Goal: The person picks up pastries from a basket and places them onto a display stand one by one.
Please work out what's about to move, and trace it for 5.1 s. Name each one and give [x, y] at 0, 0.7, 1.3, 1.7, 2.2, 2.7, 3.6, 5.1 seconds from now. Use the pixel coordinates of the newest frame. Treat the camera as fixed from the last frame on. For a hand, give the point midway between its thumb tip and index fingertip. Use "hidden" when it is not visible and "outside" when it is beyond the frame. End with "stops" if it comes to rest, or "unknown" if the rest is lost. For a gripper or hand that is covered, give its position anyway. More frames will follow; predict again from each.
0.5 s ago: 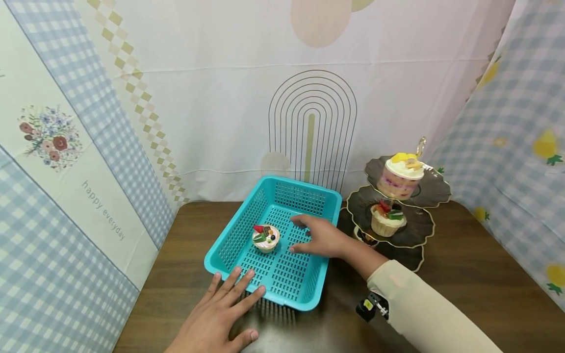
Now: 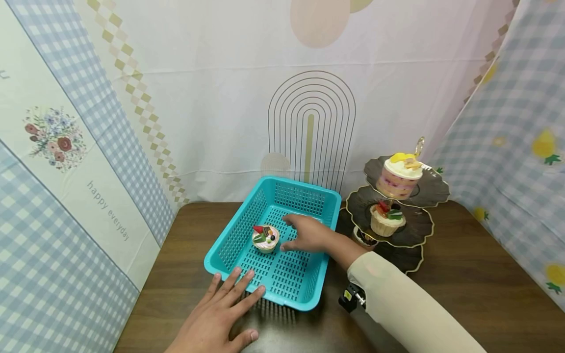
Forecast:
fruit-topped cupcake with white frosting: [266, 238] [266, 238] [266, 239] [266, 240] [265, 241] [265, 235] [287, 235] [353, 257]
right hand: [283, 232] [276, 237] [272, 238] [272, 241] [269, 243] [269, 236] [289, 234] [355, 255]

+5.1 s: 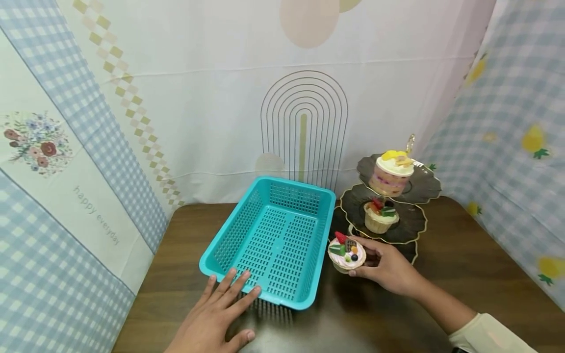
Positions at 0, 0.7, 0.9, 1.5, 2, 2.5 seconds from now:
fruit-topped cupcake with white frosting: [347, 255] [371, 262] [377, 259] [392, 251] stops
right hand: [350, 254] [374, 262] [380, 260] [394, 254] [392, 251] [394, 249]

